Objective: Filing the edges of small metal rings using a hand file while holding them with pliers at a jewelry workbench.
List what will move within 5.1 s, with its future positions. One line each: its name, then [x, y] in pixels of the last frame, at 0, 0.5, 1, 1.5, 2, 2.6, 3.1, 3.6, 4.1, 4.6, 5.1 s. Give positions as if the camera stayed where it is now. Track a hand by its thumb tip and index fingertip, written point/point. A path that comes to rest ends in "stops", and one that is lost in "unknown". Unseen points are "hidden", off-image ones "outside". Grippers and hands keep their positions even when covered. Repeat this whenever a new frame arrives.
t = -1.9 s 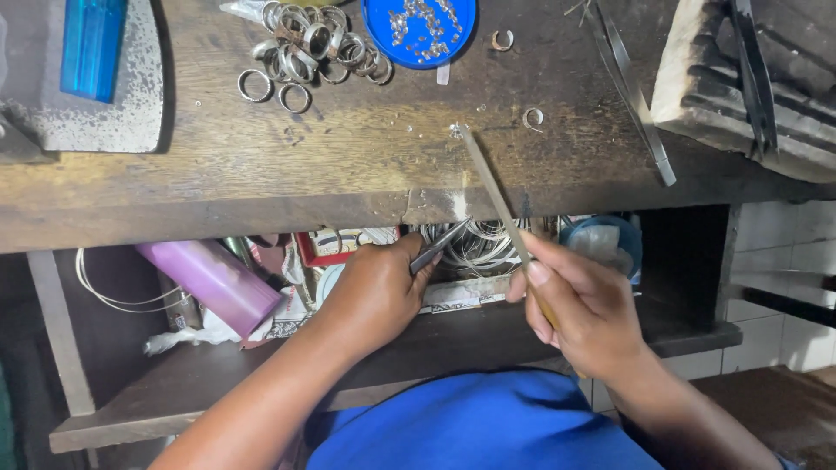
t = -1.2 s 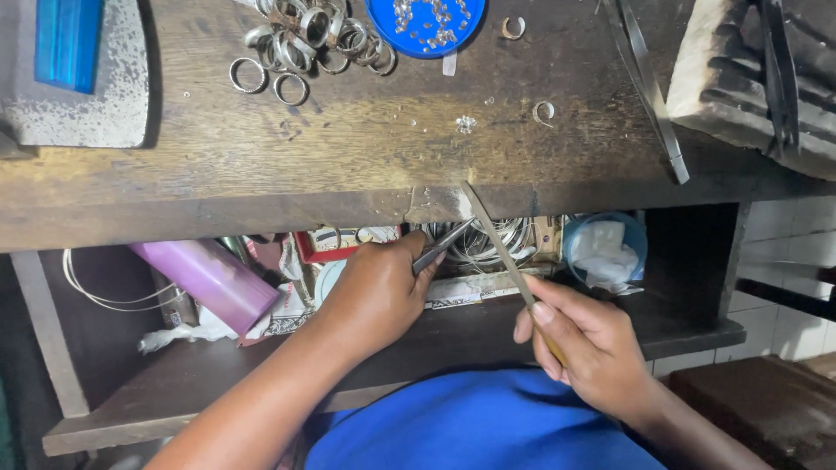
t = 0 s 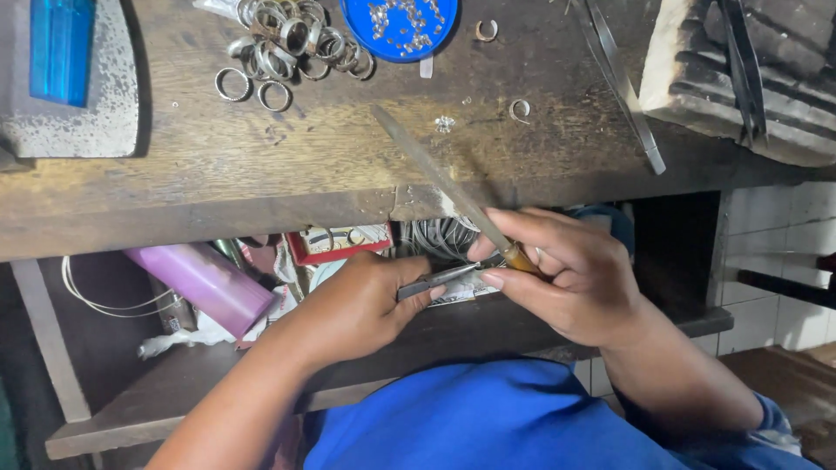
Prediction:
hand file with wooden handle: [468, 206] [477, 200] [470, 198] [505, 250] [483, 246] [497, 260] [509, 247] [485, 249] [484, 249] [492, 186] [473, 203]
dark metal pliers: [430, 281] [431, 289] [430, 287] [417, 254] [426, 254] [425, 256] [424, 254] [423, 255] [423, 255] [426, 263] [435, 289]
left hand: [438, 296]/[413, 299] [446, 307]/[432, 301] [442, 301]/[429, 296] [430, 261]/[407, 282] [439, 261]/[423, 281] [434, 253]/[426, 283] [437, 259]/[427, 281] [436, 260]/[424, 284] [436, 260]/[423, 283] [442, 270]/[430, 289] [451, 304]/[436, 308]
right hand: [485, 273]/[490, 212] [483, 275]/[500, 213] [479, 275]/[498, 209] [534, 285]/[513, 244] [512, 283]/[490, 243] [531, 292]/[504, 263] [537, 285]/[520, 243] [514, 287]/[492, 250] [514, 287]/[492, 251] [528, 249]/[508, 198] [486, 271]/[495, 219]

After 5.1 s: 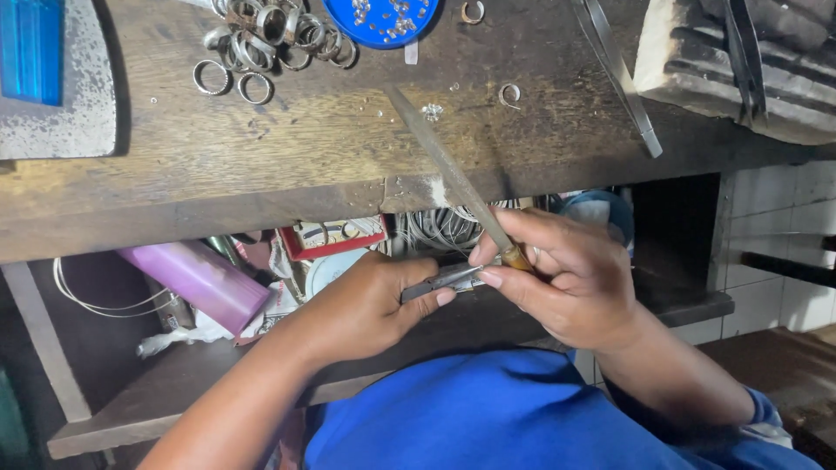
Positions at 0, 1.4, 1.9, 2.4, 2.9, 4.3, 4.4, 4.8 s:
hand file with wooden handle: [468, 196] [473, 192] [497, 216] [489, 251] [480, 241] [497, 261] [485, 248] [496, 259]
dark metal pliers: [432, 283] [432, 281] [412, 247] [416, 248] stops
left hand: [449, 298]/[434, 302] [448, 298]/[432, 291] [426, 252]/[404, 272] [422, 253]/[406, 268] [427, 253]/[411, 268] stops
right hand: [483, 265]/[490, 212] [484, 260]/[504, 208] [524, 263]/[510, 213] [517, 286]/[495, 244] [508, 275]/[486, 235] [530, 299]/[508, 262] [514, 278]/[492, 242] [530, 300]/[507, 263]

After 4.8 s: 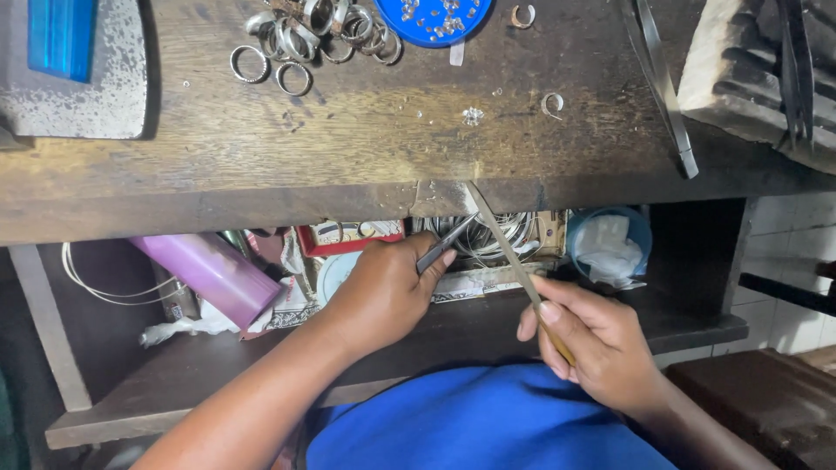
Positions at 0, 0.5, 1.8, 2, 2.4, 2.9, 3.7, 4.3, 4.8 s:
hand file with wooden handle: [520, 269] [625, 130] [617, 104] stops
dark metal pliers: [438, 249] [440, 257] [366, 197] [304, 136] [284, 146] [286, 141] [284, 138] [282, 141] [285, 147]
left hand: [449, 258]/[427, 277] [456, 265]/[430, 282] [425, 206]/[407, 230] [374, 136]/[370, 178] [364, 150]/[361, 186] [366, 148]/[365, 182] [369, 148]/[368, 182] [360, 141]/[358, 178] [355, 148]/[353, 183]
right hand: [551, 313]/[529, 273] [645, 203]/[646, 143] [592, 140]/[579, 187] [580, 108]/[564, 176] [581, 119]/[534, 121] [553, 142]/[531, 129] [567, 130]/[541, 128] [515, 135]/[512, 127] [512, 100]/[490, 90]

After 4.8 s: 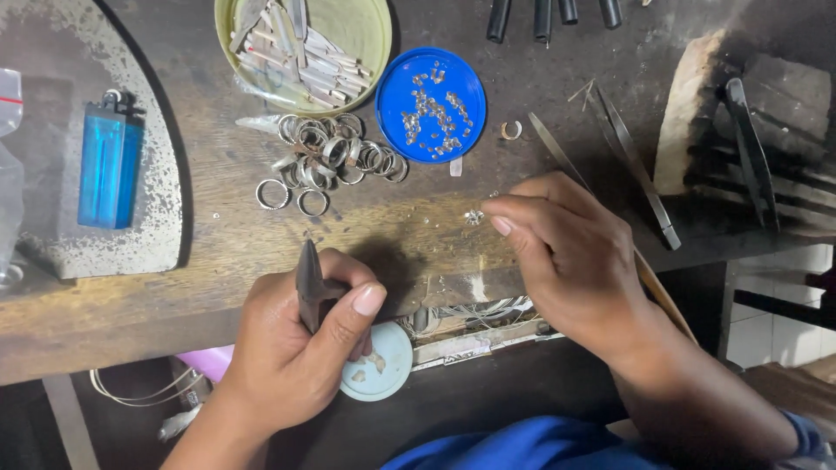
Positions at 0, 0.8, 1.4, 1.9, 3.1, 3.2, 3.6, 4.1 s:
dark metal pliers: [310, 290] [311, 293] [308, 292] [377, 351] [456, 337] stops
left hand: [374, 288]/[371, 310] [372, 293]/[366, 309] [374, 290]/[371, 308] [443, 348]/[429, 362] [466, 348]/[452, 347] [468, 347]/[453, 347] [466, 351]/[450, 349] [462, 351]/[447, 323]
right hand: [509, 218]/[488, 208] [465, 241]/[455, 235] [439, 231]/[444, 232] [585, 243]/[578, 248] [541, 279]/[545, 252] [537, 281]/[543, 251] [528, 291]/[543, 256] [517, 298]/[533, 266]

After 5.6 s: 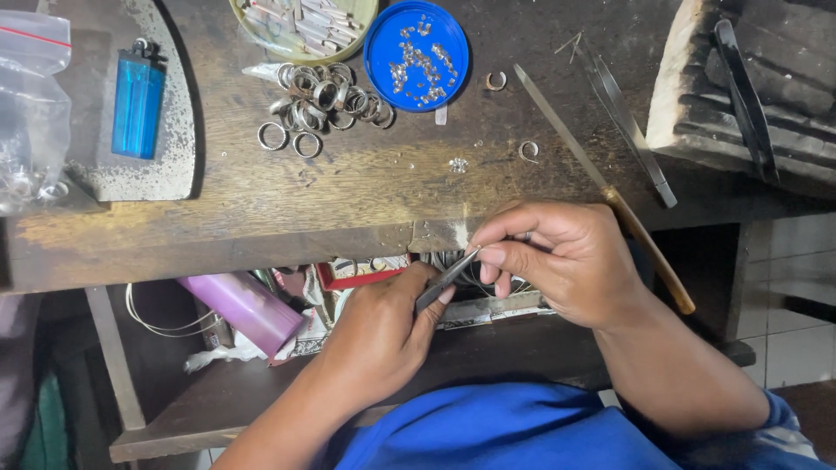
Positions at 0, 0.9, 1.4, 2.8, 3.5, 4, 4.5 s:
hand file with wooden handle: [596, 176] [596, 176] [594, 172] [524, 306] [487, 263] [482, 248] [479, 257]
left hand: [444, 296]/[438, 294] [447, 297]/[439, 290] [455, 294]/[431, 314] [443, 291]/[438, 289] [441, 290]/[428, 298] stops
right hand: [483, 257]/[477, 245] [482, 258]/[476, 249] [587, 191]/[604, 160] [547, 333]/[526, 294] [511, 295]/[493, 258] [510, 283]/[495, 248] [503, 293]/[489, 256]

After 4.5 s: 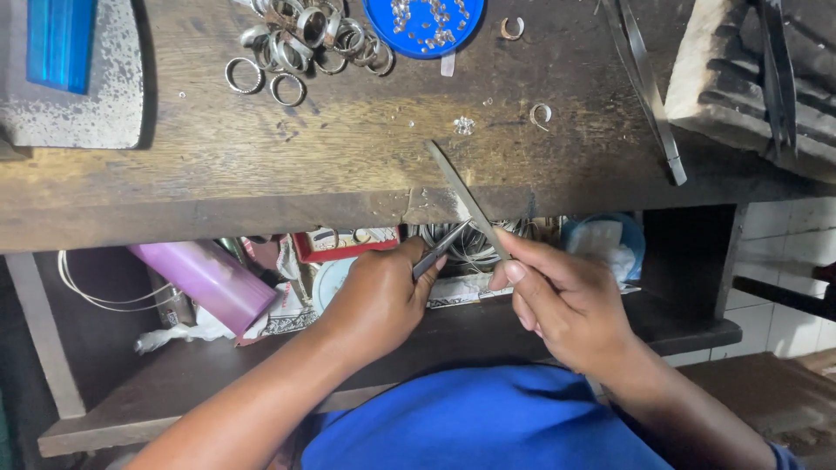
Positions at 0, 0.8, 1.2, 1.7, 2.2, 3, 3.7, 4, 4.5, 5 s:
hand file with wooden handle: [489, 231] [511, 264] [521, 255] [509, 262] [515, 191] [506, 217] [501, 213] [501, 219] [500, 217] [529, 245]
dark metal pliers: [434, 256] [435, 256] [433, 256] [433, 256] [437, 280] [442, 300] [442, 296] [441, 301] [442, 298] [429, 255]
left hand: [439, 265]/[427, 269] [438, 266]/[431, 264] [436, 266]/[430, 267] [436, 266]/[428, 266] [447, 293]/[428, 300] [463, 319]/[447, 309] [455, 310]/[435, 310] [459, 316]/[435, 311] [459, 314]/[442, 305] [440, 262]/[409, 285]
right hand: [514, 272]/[500, 231] [536, 306]/[521, 265] [547, 299]/[535, 256] [536, 304]/[520, 263] [519, 262]/[531, 194] [504, 290]/[530, 224] [503, 295]/[528, 220] [504, 287]/[530, 226] [502, 290]/[532, 225] [547, 295]/[538, 238]

